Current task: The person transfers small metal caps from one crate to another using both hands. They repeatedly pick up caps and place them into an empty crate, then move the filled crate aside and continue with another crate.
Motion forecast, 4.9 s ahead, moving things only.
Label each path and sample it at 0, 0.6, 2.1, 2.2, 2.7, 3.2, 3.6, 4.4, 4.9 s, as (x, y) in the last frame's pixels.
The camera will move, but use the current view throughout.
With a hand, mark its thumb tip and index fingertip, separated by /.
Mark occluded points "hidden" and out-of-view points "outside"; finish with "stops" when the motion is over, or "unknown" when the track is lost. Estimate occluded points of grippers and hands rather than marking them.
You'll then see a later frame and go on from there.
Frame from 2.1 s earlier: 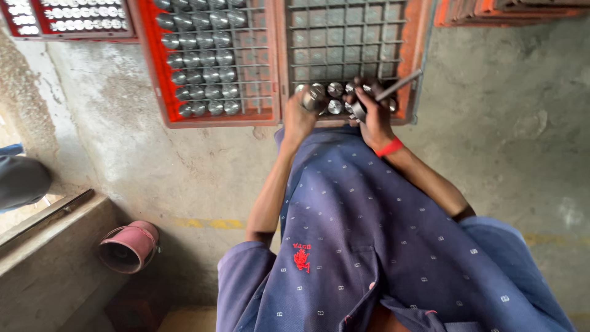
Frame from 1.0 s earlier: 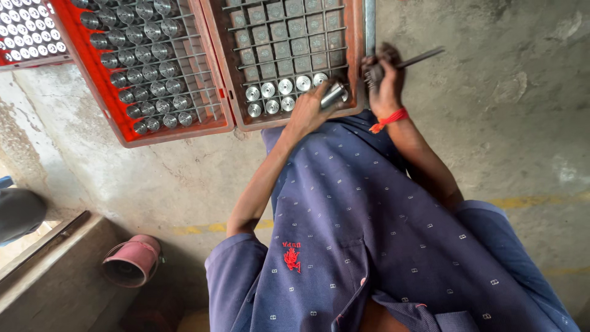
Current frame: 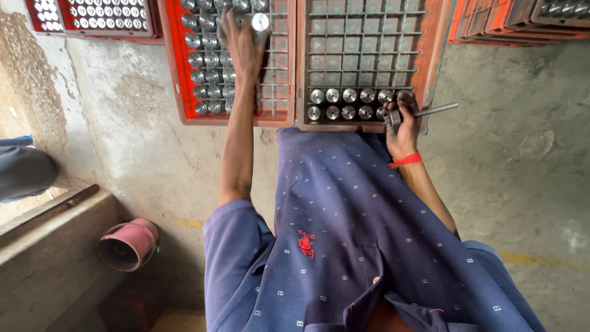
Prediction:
metal gauge tool with rod handle: (416, 114) (385, 98) (404, 107) (402, 107) (400, 102) (413, 101) (451, 90) (405, 104) (391, 97)
cylindrical metal cap: (260, 25) (342, 118) (316, 78) stops
cylindrical metal cap: (242, 77) (242, 77) (249, 74) (249, 76) (329, 104) (391, 126) (335, 82) (331, 78) (331, 78)
cylindrical metal cap: (246, 91) (246, 91) (246, 91) (246, 91) (246, 91) (246, 91) (246, 91) (249, 93) (284, 79)
left hand: (272, 21)/(252, 4) (347, 126)/(342, 107) (261, 72)/(241, 63) (262, 74)/(243, 69) (340, 107)/(332, 95) (395, 139)/(384, 124) (332, 99)/(326, 79) (263, 100)/(246, 92) (302, 84)/(294, 76)
right hand: (401, 104)/(401, 98) (363, 93)/(362, 87) (387, 98)/(386, 94) (385, 98)/(384, 94) (379, 95)/(378, 89) (388, 100)/(386, 95) (432, 79)/(432, 74) (386, 98)/(385, 92) (368, 91)/(367, 85)

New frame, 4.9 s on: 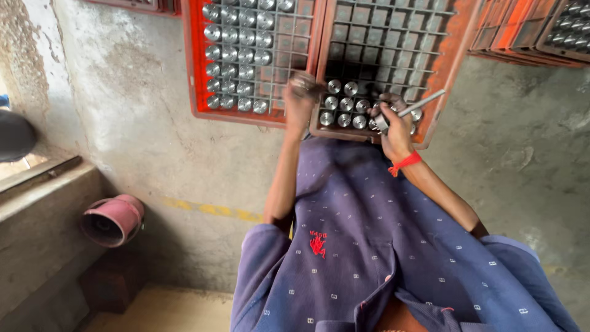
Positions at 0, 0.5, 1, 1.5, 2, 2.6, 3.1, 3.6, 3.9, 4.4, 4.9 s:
metal gauge tool with rod handle: (405, 112) (406, 110) (438, 105) (420, 112) (412, 117) (407, 116) (451, 111) (436, 123) (427, 117) (410, 112) (404, 111)
cylindrical metal cap: (305, 87) (377, 125) (366, 92) stops
cylindrical metal cap: (260, 107) (260, 107) (260, 107) (262, 105) (259, 112) (380, 127) (378, 103) (382, 92) stops
cylindrical metal cap: (263, 58) (263, 58) (263, 58) (263, 58) (263, 58) (263, 58) (263, 58) (263, 58) (261, 56) (310, 87) (373, 124)
left hand: (317, 88)/(311, 80) (381, 133)/(373, 116) (345, 112)/(360, 92) (262, 102)/(250, 94) (272, 105)/(257, 93) (377, 130)/(374, 109) (366, 116)/(368, 92) (298, 87)/(299, 74) (270, 52)/(251, 35) (323, 82)/(317, 81) (378, 132)/(372, 113)
right hand: (383, 103)/(383, 97) (382, 99)/(381, 93) (423, 93)/(424, 88) (425, 92)/(412, 101) (396, 106)/(392, 106) (390, 102)/(392, 96) (436, 98)/(437, 93) (421, 110)/(423, 105) (410, 108)/(410, 103) (392, 105)/(392, 101) (385, 99)/(385, 94)

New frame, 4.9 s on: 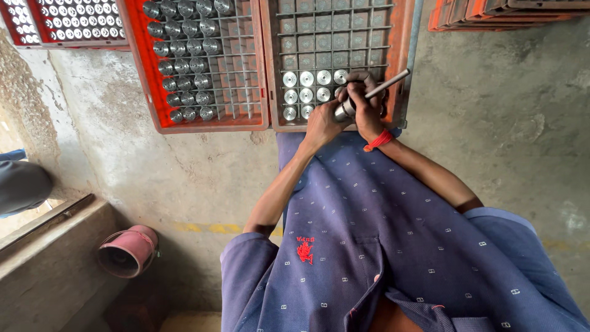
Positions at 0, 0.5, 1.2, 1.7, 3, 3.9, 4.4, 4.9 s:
metal gauge tool with rod handle: (372, 93) (418, 84) (406, 98) (386, 97) (428, 89) (403, 97) (376, 88) (401, 78)
cylindrical metal cap: (343, 112) (357, 82) (359, 75) stops
cylindrical metal cap: (212, 46) (212, 46) (212, 46) (254, 77) (379, 74) stops
cylindrical metal cap: (209, 27) (209, 27) (209, 27) (209, 27) (209, 27) (211, 59) (347, 110) (312, 87)
left hand: (353, 121)/(344, 102) (355, 98)/(358, 73) (225, 37)/(199, 25) (268, 71)/(262, 68) (349, 97)/(362, 80) (218, 63)/(213, 45) (354, 119)/(348, 96) (322, 99)/(309, 77)
right hand: (349, 84)/(348, 79) (401, 71)/(400, 66) (388, 89)/(387, 84) (367, 92)/(366, 88) (412, 75)/(413, 69) (382, 89)/(382, 84) (356, 80)/(356, 77) (381, 68)/(380, 62)

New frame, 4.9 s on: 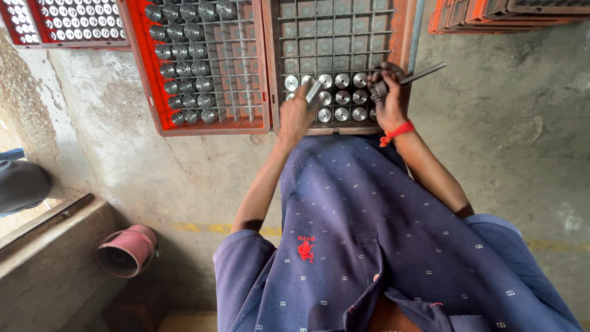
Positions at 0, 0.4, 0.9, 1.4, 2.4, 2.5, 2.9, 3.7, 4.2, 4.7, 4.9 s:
metal gauge tool with rod handle: (402, 82) (397, 95) (399, 98) (379, 89) (395, 84) (393, 88) (399, 97) (380, 85) (372, 86) (400, 86) (403, 94)
cylindrical metal cap: (313, 90) (289, 66) stops
cylindrical metal cap: (227, 9) (227, 9) (225, 6) (296, 78) (304, 66) stops
cylindrical metal cap: (207, 11) (207, 11) (207, 11) (207, 11) (207, 11) (207, 11) (208, 29) (328, 99) (345, 112) (325, 67) (325, 65)
left hand: (323, 102)/(310, 79) (280, 75)/(285, 57) (243, 1)/outside (311, 74)/(306, 72) (295, 83)/(310, 56) (292, 73)/(301, 60) (222, 5)/outside (340, 100)/(334, 87) (357, 124)/(349, 101) (309, 77)/(323, 56) (266, 32)/(268, 19)
right hand: (383, 72)/(382, 66) (379, 85)/(379, 82) (381, 90)/(381, 87) (360, 83)/(360, 80) (377, 73)/(377, 68) (375, 79)/(374, 74) (380, 89)/(380, 84) (358, 78)/(357, 72) (353, 81)/(351, 75) (383, 75)/(383, 70) (384, 84)/(383, 81)

